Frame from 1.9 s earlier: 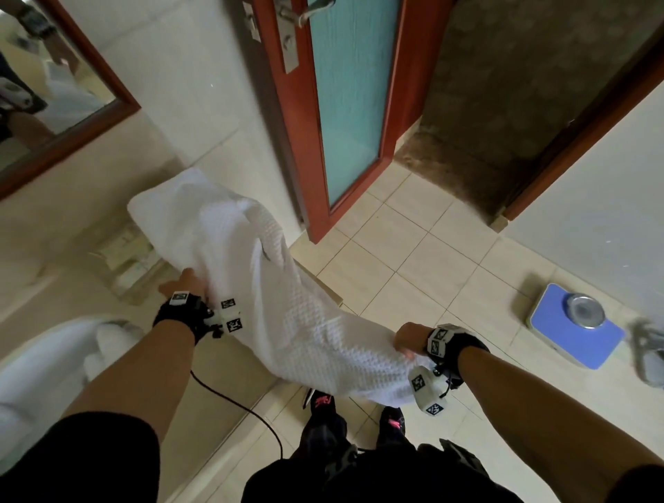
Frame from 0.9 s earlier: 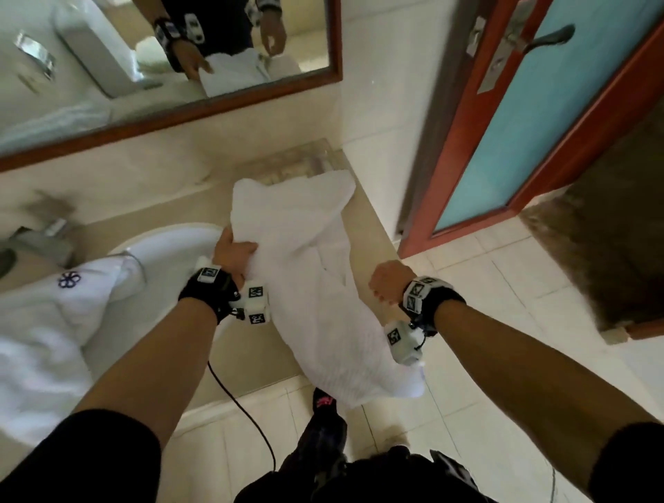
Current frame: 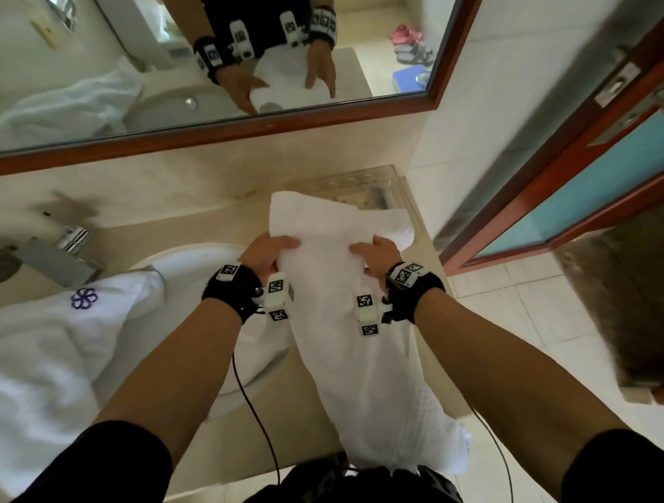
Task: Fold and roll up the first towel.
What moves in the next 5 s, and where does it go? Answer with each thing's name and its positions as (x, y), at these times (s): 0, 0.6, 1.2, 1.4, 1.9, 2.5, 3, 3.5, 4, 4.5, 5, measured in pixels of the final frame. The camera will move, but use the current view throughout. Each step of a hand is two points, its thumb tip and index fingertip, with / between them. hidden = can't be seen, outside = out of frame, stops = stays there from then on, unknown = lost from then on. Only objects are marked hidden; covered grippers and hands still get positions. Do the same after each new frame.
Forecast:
white textured towel: (348, 327) (345, 325) (348, 311) (350, 312) (353, 315) (354, 305) (351, 296) (354, 281) (352, 280) (354, 299) (364, 320)
left hand: (301, 244)/(304, 236) (270, 235)/(275, 235) (287, 202)/(274, 222) (283, 226)/(293, 233) (300, 239)/(286, 237) (284, 222)/(283, 206) (274, 210)/(267, 212) (267, 175)/(254, 175) (283, 200)/(282, 193) (294, 226)/(282, 233) (328, 290)/(314, 292)
right hand: (348, 248)/(350, 247) (341, 235)/(338, 221) (368, 230)/(368, 229) (377, 223)/(376, 227) (375, 223)/(383, 227) (363, 200)/(370, 198) (369, 193)/(378, 193) (372, 171)/(369, 171) (382, 170)/(378, 166) (388, 225)/(386, 226) (393, 325)/(411, 347)

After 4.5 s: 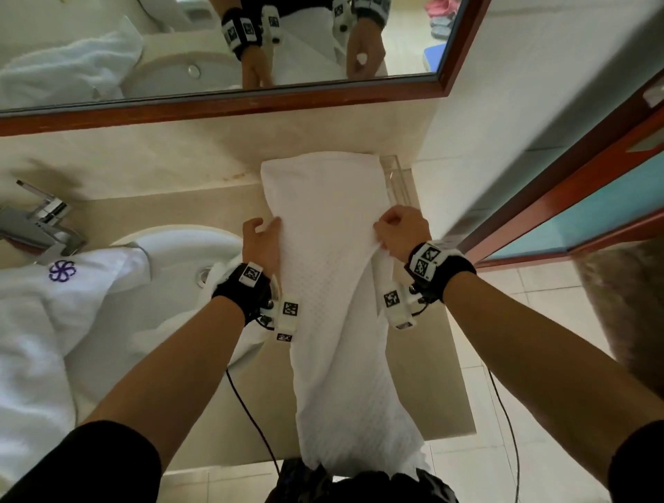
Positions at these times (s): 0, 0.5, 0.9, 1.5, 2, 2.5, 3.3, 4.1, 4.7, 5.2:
white textured towel: (334, 301) (341, 325) (346, 332) (344, 354) (336, 357) (336, 345) (342, 329) (345, 323) (341, 326) (349, 333)
left hand: (277, 217)/(266, 222) (306, 290)/(294, 288) (308, 297)/(281, 297) (312, 328)/(282, 326) (309, 382)/(294, 376) (283, 330)/(288, 339) (289, 263)/(301, 285) (286, 236)/(278, 239) (295, 309)/(288, 312) (325, 365)/(307, 358)
right hand: (378, 225)/(377, 226) (371, 335)/(388, 360) (386, 373)/(398, 384) (383, 428)/(401, 433) (393, 432)/(401, 431) (380, 352)/(416, 338) (374, 256)/(386, 261) (376, 208)/(380, 214) (363, 332)/(404, 311) (400, 325)/(407, 330)

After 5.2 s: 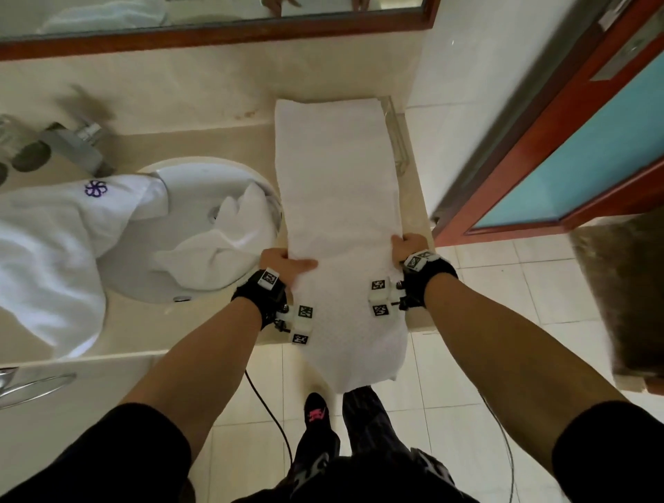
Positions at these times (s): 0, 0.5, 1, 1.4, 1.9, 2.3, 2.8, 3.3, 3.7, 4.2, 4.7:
white textured towel: (342, 241) (339, 242) (337, 251) (331, 253) (337, 288) (338, 297) (346, 316) (346, 312) (347, 310) (349, 310) (352, 322)
left hand: (320, 262)/(305, 262) (318, 279)/(304, 285) (317, 303)/(317, 304) (304, 302)/(308, 296) (328, 406)/(319, 377) (300, 388)/(307, 378) (315, 459)/(316, 443) (324, 497)/(292, 421) (324, 477)/(295, 429) (304, 468)/(292, 455) (308, 468)/(307, 469)
right hand: (387, 234)/(395, 245) (370, 269)/(387, 271) (378, 264)/(385, 278) (351, 320)/(363, 325) (357, 309)/(370, 306) (369, 385)/(366, 380) (386, 411)/(391, 404) (384, 451)/(393, 422) (394, 437)/(400, 432) (408, 436)/(415, 397) (404, 442)/(412, 436)

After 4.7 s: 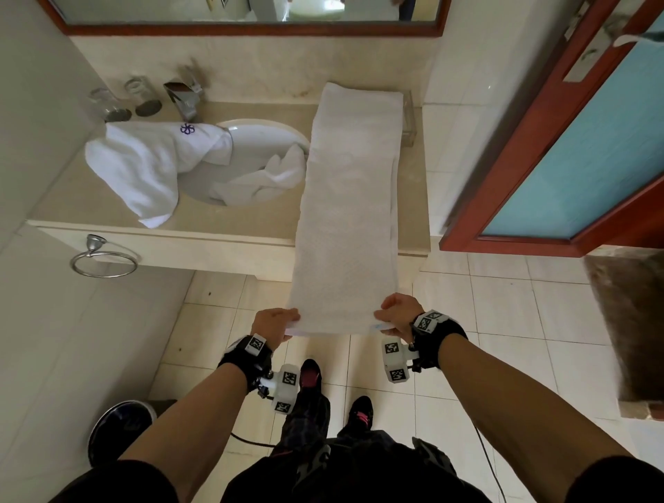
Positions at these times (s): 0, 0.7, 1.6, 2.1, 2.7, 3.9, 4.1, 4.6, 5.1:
white textured towel: (349, 213) (349, 211) (356, 206) (358, 204) (357, 179) (351, 156) (350, 160) (349, 157) (349, 153)
left hand: (297, 320)/(297, 319) (309, 344)/(303, 324) (330, 315)/(341, 308) (325, 309)/(336, 298) (343, 253)/(331, 238) (325, 220)/(325, 220) (325, 225)/(324, 228) (316, 225)/(308, 224) (312, 216)/(307, 216)
right hand: (373, 315)/(380, 309) (379, 312)/(380, 316) (377, 329)/(393, 312) (390, 296)/(380, 290) (382, 233)/(379, 234) (369, 218)/(372, 221) (366, 226)/(372, 226) (367, 212)/(374, 217) (380, 209)/(381, 218)

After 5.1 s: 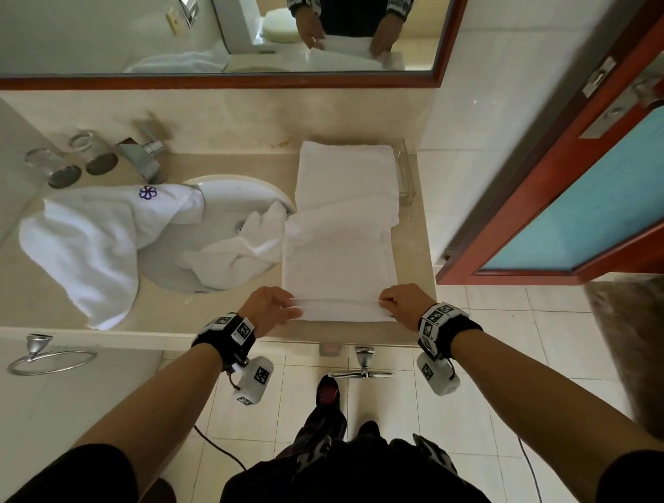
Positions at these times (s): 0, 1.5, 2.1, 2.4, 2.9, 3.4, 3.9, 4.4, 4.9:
white textured towel: (341, 232) (343, 247) (343, 231) (343, 245) (342, 231) (343, 235) (343, 239) stops
left hand: (301, 314)/(295, 315) (287, 343)/(300, 346) (300, 297)/(305, 294) (294, 342)/(302, 342) (294, 312)/(297, 305) (282, 347)/(289, 337) (298, 327)/(293, 326) (313, 347)/(324, 332) (315, 344)/(323, 333)
right hand: (382, 298)/(383, 305) (387, 339)/(362, 330) (386, 296)/(378, 293) (396, 356)/(389, 353) (377, 315)/(366, 307) (388, 327)/(387, 330) (379, 322)/(385, 323) (376, 313)/(369, 300) (367, 353)/(362, 335)

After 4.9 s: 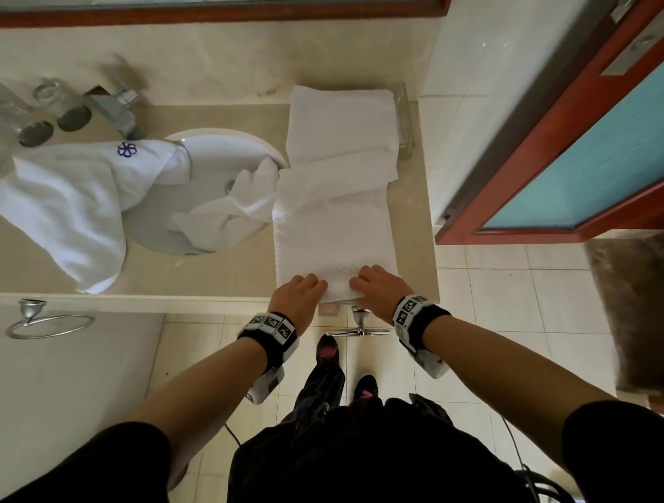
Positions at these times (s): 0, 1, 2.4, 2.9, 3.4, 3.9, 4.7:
white textured towel: (336, 197) (339, 198) (342, 206) (342, 209) (342, 209) (338, 217) outside
left hand: (310, 304)/(318, 293) (341, 299)/(338, 280) (335, 315)/(345, 299) (328, 323)/(342, 299) (333, 324)/(335, 299) (328, 335)/(332, 309) outside
right hand: (363, 312)/(358, 294) (351, 310)/(352, 287) (363, 316)/(354, 289) (359, 321)/(350, 304) (364, 324)/(361, 311) (360, 323)/(356, 309) outside

